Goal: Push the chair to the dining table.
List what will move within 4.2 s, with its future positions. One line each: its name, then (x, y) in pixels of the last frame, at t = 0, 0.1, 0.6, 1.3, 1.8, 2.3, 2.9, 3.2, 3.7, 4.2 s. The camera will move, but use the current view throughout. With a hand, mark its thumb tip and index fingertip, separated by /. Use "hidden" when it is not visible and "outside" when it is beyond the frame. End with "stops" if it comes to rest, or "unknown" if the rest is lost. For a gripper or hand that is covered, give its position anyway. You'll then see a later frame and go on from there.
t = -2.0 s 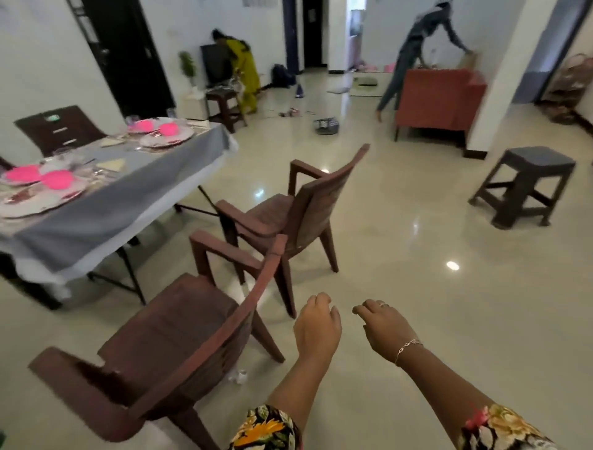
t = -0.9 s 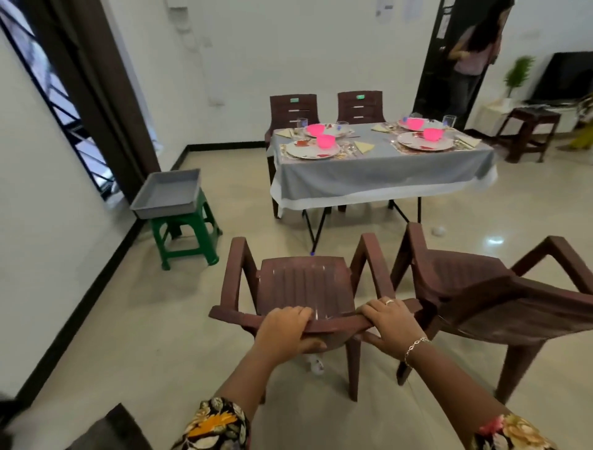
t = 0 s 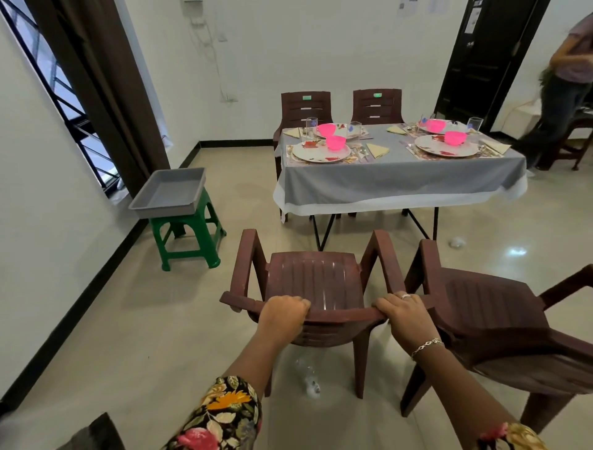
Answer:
brown plastic armchair: (317, 297) (317, 288) (318, 256) (326, 234) (332, 228) (333, 227) (335, 226) (337, 230) (334, 235) (334, 235)
left hand: (304, 307)/(305, 302) (308, 293)/(310, 290) (300, 252)/(300, 254) (316, 221)/(315, 224) (327, 210)/(325, 213) (333, 206)/(332, 208) (332, 206)/(332, 207) (329, 210)/(331, 211) (341, 263)/(339, 233) (433, 369)/(424, 324)
right hand: (385, 319)/(378, 318) (395, 317)/(381, 305) (387, 272)/(375, 261) (388, 237)/(379, 229) (394, 226)/(385, 217) (398, 218)/(389, 210) (397, 214)/(390, 207) (395, 215)/(390, 208) (413, 257)/(406, 233) (530, 428)/(514, 387)

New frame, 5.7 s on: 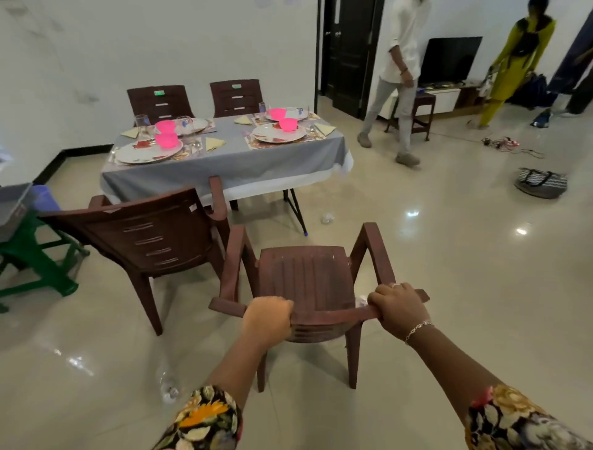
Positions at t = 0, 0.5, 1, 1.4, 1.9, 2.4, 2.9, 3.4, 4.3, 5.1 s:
brown plastic armchair: (310, 295) (309, 277) (310, 260) (312, 242) (313, 233) (309, 224) (308, 219) (306, 217) stops
left hand: (289, 312)/(286, 308) (293, 272)/(293, 272) (300, 242)/(301, 242) (319, 218)/(317, 218) (331, 205)/(328, 204) (327, 191)/(325, 191) (326, 183)/(324, 184) (325, 178)/(323, 180) (323, 174)/(321, 174) (367, 153)/(355, 154)
right hand: (382, 324)/(377, 313) (379, 283)/(373, 277) (379, 252)/(374, 246) (385, 224)/(379, 219) (390, 205)/(385, 200) (380, 190)/(377, 186) (375, 181)/(374, 177) (372, 179)/(371, 173) (371, 174)/(369, 170) (392, 171)/(390, 149)

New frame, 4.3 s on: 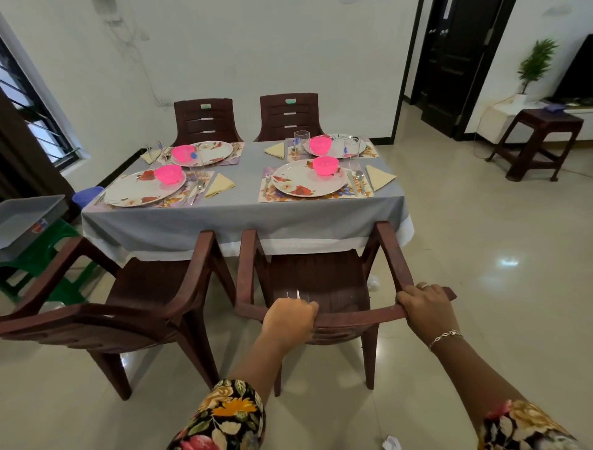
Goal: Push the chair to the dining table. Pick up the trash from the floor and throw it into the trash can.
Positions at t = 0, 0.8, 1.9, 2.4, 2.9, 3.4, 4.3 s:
brown plastic armchair: (322, 295) (316, 299) (313, 274) (313, 274) (313, 274) hidden hidden
left hand: (306, 316)/(307, 308) (408, 290)/(387, 274) (467, 194)/(454, 197) (435, 163)/(427, 166) (437, 146)/(430, 150) (402, 131)/(397, 136) (358, 120)/(355, 124)
right hand: (414, 318)/(408, 315) (463, 318)/(467, 273) (506, 207)/(492, 195) (472, 198)/(452, 178) (464, 144)/(454, 141) (426, 132)/(418, 131) (374, 118)/(369, 120)

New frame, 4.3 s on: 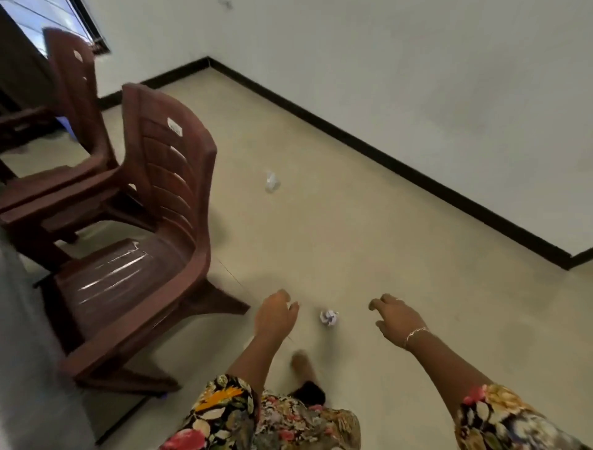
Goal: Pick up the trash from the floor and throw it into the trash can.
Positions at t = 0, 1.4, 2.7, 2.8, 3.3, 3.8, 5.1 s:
crumpled white paper ball: (329, 317) (330, 302) (287, 101) (276, 93) (251, 94) (250, 145) (192, 80)
clear plastic wrapper: (271, 182) (271, 182) (271, 182) (271, 182) (271, 182) (271, 182) (228, 98)
left hand: (296, 299)/(288, 299) (316, 289)/(316, 289) (285, 96)/(291, 98) (273, 89)/(279, 88) (248, 93)/(251, 93) (247, 146)/(250, 146) (189, 80)/(193, 85)
right hand: (380, 317)/(371, 302) (335, 302)/(325, 298) (302, 108)/(297, 94) (298, 102)/(292, 91) (287, 100)/(283, 101) (274, 158)/(269, 160) (228, 83)/(213, 75)

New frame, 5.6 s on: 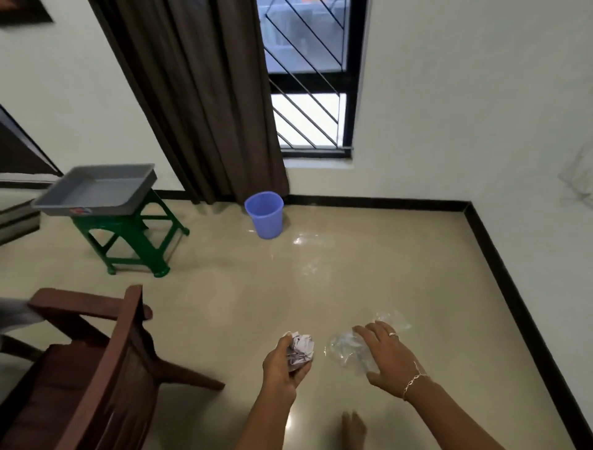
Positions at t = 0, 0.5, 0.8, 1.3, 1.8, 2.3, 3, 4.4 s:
crumpled white paper ball: (298, 350) (271, 225) (245, 178) (236, 152) (233, 168) (245, 174) (245, 158) hidden
clear plastic wrapper: (359, 346) (316, 231) (295, 192) (278, 188) (271, 212) (268, 223) (268, 223) hidden
left hand: (296, 338)/(301, 340) (266, 222)/(269, 221) (241, 179)/(244, 178) (233, 155)/(236, 156) (231, 173)/(235, 176) (245, 178)/(247, 179) (228, 162)/(221, 172) outside
right hand: (365, 369)/(354, 324) (326, 239)/(313, 210) (291, 181)/(283, 164) (274, 165)/(265, 156) (262, 183)/(255, 178) (266, 188)/(262, 182) (250, 158)/(246, 157) (34, 214)/(23, 217)

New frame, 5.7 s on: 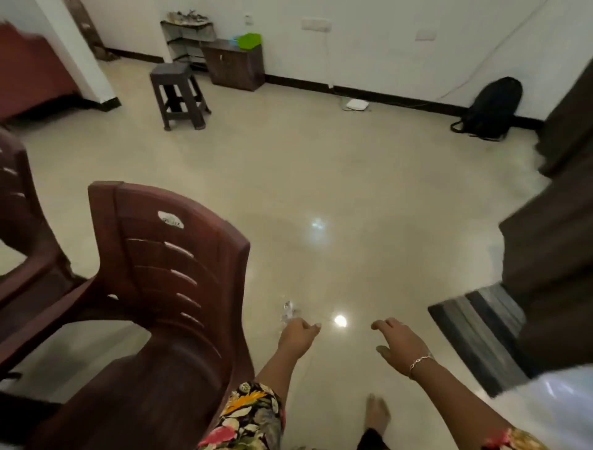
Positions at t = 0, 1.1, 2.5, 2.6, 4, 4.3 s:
crumpled white paper ball: hidden (124, 252) (124, 252) (124, 252) (186, 236) (218, 232)
left hand: (319, 325)/(312, 336) (239, 181)/(244, 182) (118, 214)/(121, 214) (123, 229)/(125, 228) (186, 235)/(190, 240) (210, 230)/(216, 241)
right hand: (376, 342)/(370, 322) (282, 159)/(271, 158) (128, 210)/(122, 214) (128, 224)/(121, 229) (190, 228)/(190, 239) (221, 223)/(220, 240)

